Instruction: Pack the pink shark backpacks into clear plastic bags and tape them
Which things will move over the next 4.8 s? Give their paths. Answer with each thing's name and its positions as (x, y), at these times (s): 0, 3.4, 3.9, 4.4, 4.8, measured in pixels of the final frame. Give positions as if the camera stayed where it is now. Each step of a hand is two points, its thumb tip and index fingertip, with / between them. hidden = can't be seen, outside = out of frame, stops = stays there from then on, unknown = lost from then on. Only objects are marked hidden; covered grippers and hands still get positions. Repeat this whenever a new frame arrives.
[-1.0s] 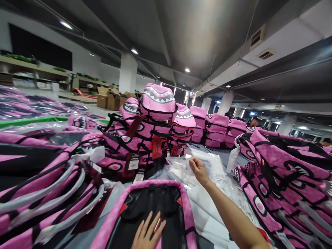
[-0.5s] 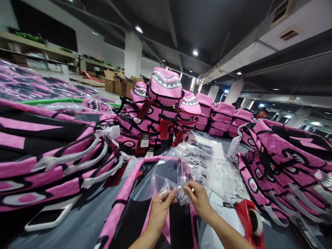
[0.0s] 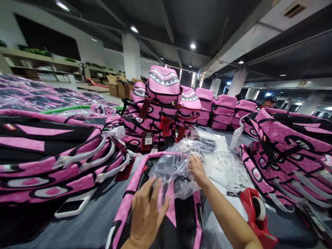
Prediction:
clear plastic bag: (174, 173) hidden (155, 194) (155, 188) (155, 188)
red hang tag in translucent sleeve: hidden hidden (183, 240) (194, 241) (195, 241)

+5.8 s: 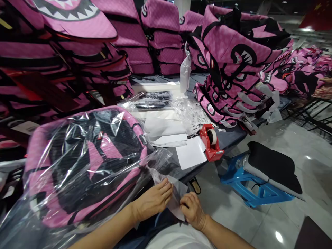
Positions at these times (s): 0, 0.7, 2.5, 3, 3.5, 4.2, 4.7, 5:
clear plastic bag: (83, 178) (83, 178) (111, 182) (101, 194) (114, 183) (114, 185) (110, 189) (105, 184)
red hang tag in translucent sleeve: (174, 194) (171, 206) hidden hidden hidden hidden hidden hidden
left hand: (171, 196)/(172, 193) (165, 195)/(171, 191) outside unknown
right hand: (183, 205)/(179, 210) (193, 170)/(189, 165) (189, 165)/(195, 170) (197, 177)/(199, 179) (180, 164)/(186, 167) (180, 159)/(184, 158) (186, 172)/(189, 166) (185, 156)/(188, 161)

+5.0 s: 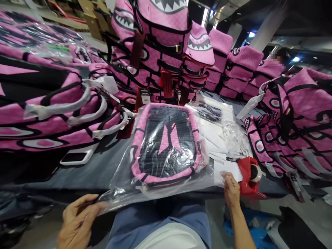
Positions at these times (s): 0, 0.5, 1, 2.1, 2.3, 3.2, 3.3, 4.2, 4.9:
left hand: (97, 206)/(106, 205) (123, 182)/(122, 171) (162, 189)/(158, 186) (157, 185)/(158, 187) (160, 177)/(154, 182) (162, 175)/(151, 183) (161, 176)/(152, 183) (163, 175)/(155, 182) (158, 181)/(153, 183)
right hand: (227, 176)/(223, 182) (221, 172)/(220, 173) (223, 172)/(221, 173) (225, 174)/(222, 174) (224, 171)/(222, 173) unknown

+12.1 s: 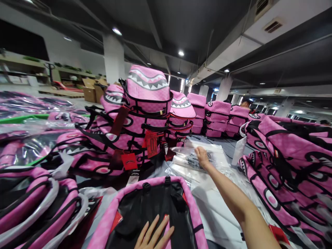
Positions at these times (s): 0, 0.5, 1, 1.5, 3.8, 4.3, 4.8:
clear plastic bag: (195, 156) (167, 218) (165, 239) (164, 240) hidden hidden outside
right hand: (194, 149)/(194, 154) outside (194, 192)/(192, 206) (194, 236)/(190, 235) unknown

